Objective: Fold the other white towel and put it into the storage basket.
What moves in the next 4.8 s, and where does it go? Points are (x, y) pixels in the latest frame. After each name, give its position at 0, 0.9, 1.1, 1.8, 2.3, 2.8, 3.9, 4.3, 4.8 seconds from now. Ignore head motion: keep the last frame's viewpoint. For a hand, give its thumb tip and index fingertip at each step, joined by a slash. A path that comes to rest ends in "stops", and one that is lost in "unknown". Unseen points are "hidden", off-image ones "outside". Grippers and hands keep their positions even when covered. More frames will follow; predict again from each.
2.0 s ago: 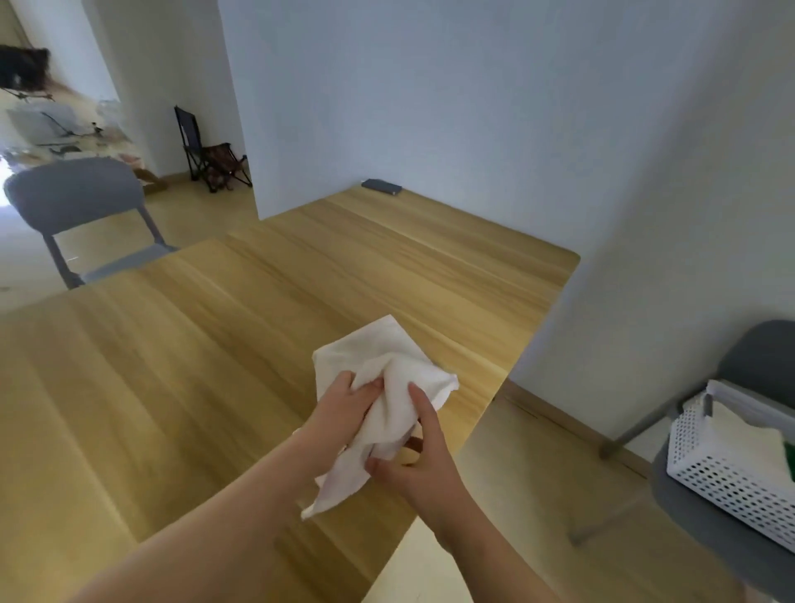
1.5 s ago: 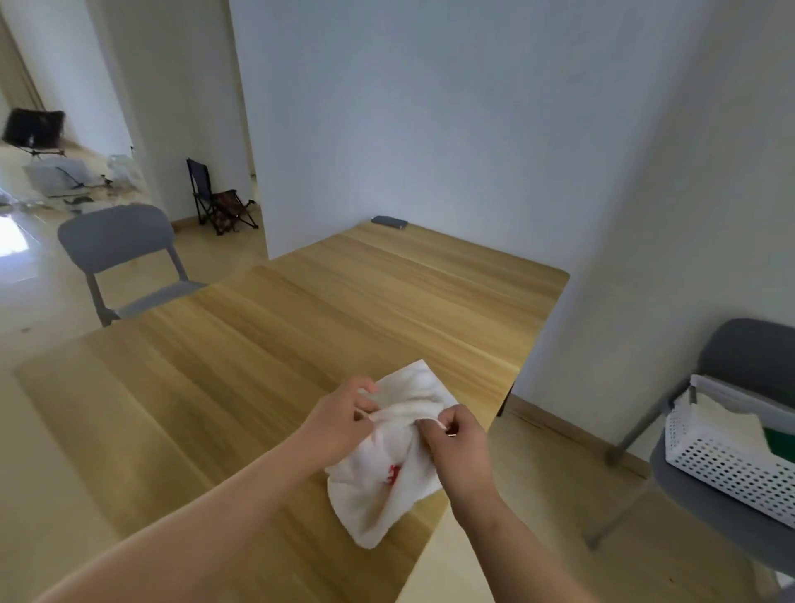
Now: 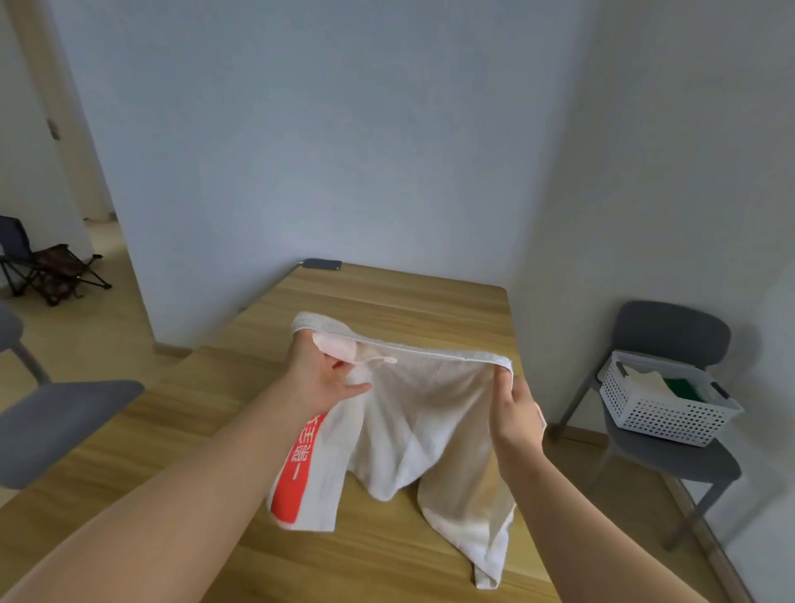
white towel with red print: (400, 423) (385, 457) (384, 460) (359, 486) (359, 503) (362, 485) (390, 490) (384, 482) (371, 485)
left hand: (328, 340)/(352, 334) (351, 545)/(370, 504) (351, 560)/(356, 518) (355, 568)/(361, 546) (348, 563)/(393, 537) (391, 537)/(386, 498) (429, 535)/(414, 497) (412, 522)/(410, 504) (226, 457)/(238, 444)
right hand: (506, 365)/(490, 394) (436, 554)/(432, 550) (446, 558)/(443, 546) outside/(441, 584) (495, 575)/(519, 566) (481, 489)/(468, 455) (549, 493)/(540, 495) (448, 515)/(438, 489) (288, 541)/(301, 492)

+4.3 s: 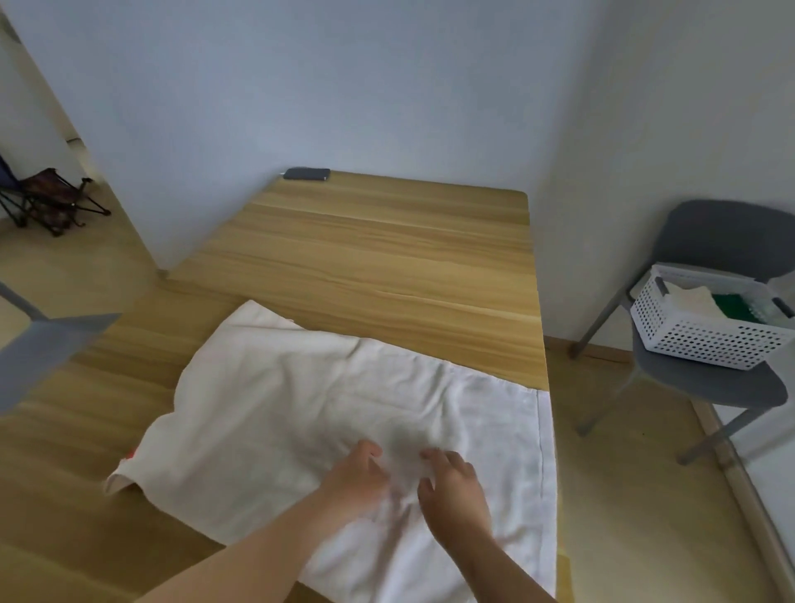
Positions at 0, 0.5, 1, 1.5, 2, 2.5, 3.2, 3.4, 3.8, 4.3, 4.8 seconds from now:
white towel with red print: (354, 435) (334, 443) (338, 448) (314, 433) (317, 432) (327, 430) (300, 428) (304, 428) (289, 423) (279, 427) (314, 451)
left hand: (385, 480)/(386, 458) (165, 413)/(183, 396) (191, 455)/(171, 452) (106, 365)/(103, 366) (174, 403)/(169, 413) (226, 365)/(231, 402) (153, 349)/(162, 342) (159, 356)/(167, 381) (130, 345)/(127, 345) (127, 362)/(129, 363) (228, 344)/(237, 313)
right hand: (427, 474)/(419, 442) (239, 504)/(258, 448) (248, 517)/(275, 464) (246, 517)/(271, 464) (239, 504)/(264, 466) (252, 501)/(264, 466) (244, 501)/(257, 473) (243, 498)/(259, 470) (243, 478)/(253, 464) (231, 482)/(247, 441) (318, 468)/(335, 445)

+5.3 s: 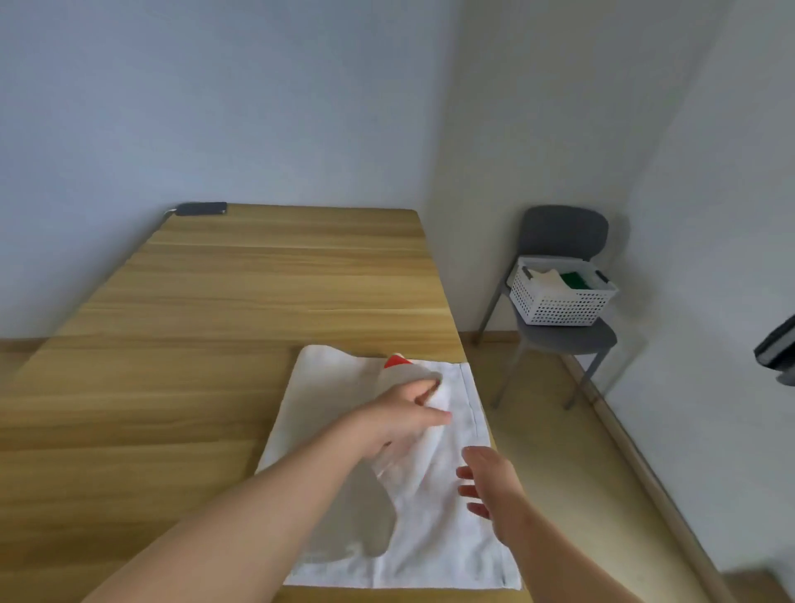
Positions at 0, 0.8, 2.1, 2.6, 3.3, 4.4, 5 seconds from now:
white towel with red print: (379, 472) (390, 469) (399, 467) (410, 465) (393, 468) stops
left hand: (453, 417)/(447, 388) (432, 492)/(424, 478) (444, 389)/(429, 386) (465, 383)/(454, 363) (419, 454)/(421, 434) outside/(307, 584) outside/(270, 602)
right hand: (466, 453)/(457, 455) (501, 524)/(503, 528) (490, 499)/(489, 495) (490, 493)/(482, 489) (499, 487)/(503, 485) outside (533, 594)/(504, 580)

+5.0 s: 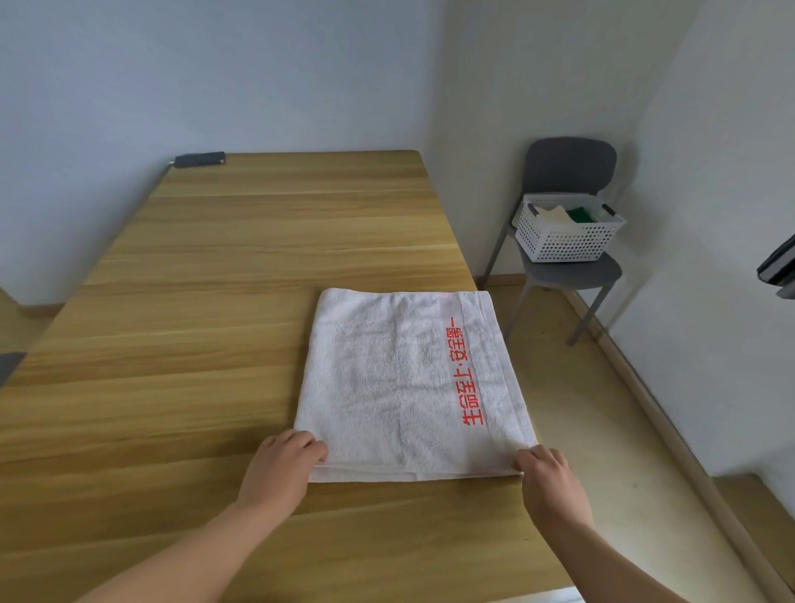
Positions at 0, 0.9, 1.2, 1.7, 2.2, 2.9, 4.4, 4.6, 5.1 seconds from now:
white towel with red print: (407, 379) (396, 385) (382, 395) (352, 370) (357, 346) (362, 348) (343, 414) (347, 408) (358, 415)
left hand: (276, 514)/(315, 488) (286, 481)/(308, 473) (320, 467)/(300, 458) (255, 376)/(257, 371) (253, 315)/(255, 328) (274, 322)/(244, 338) (375, 367)/(368, 355) (395, 381)/(384, 361) (337, 396)/(343, 369)
right hand: (542, 472)/(516, 465) (501, 521)/(476, 494) (497, 522)/(477, 485) (479, 402)/(473, 396) (454, 301)/(451, 306) (392, 319)/(393, 314) (400, 407)/(391, 416) (395, 389)/(382, 413) (413, 452)/(377, 386)

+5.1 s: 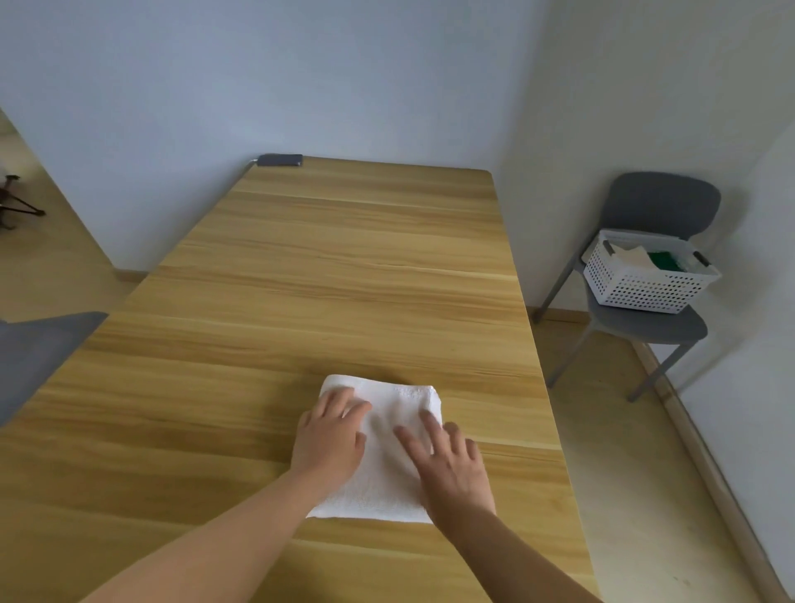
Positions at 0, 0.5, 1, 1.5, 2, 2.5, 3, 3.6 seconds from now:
white towel with red print: (379, 448) (373, 452) (368, 457) (383, 472) (609, 441) (772, 375) (716, 253) (684, 239)
left hand: (361, 422)/(373, 395) (369, 436)/(362, 394) (351, 426)/(342, 394) (365, 438)/(335, 439) (589, 400)/(568, 404) (761, 346)/(735, 361) (705, 238)/(696, 246) (666, 240)/(653, 238)
right hand: (430, 500)/(404, 421) (377, 440)/(399, 401) (378, 444)/(412, 403) (409, 476)/(443, 481) (648, 448)/(630, 460) outside/(794, 384) (751, 266)/(743, 261) (714, 243)/(712, 235)

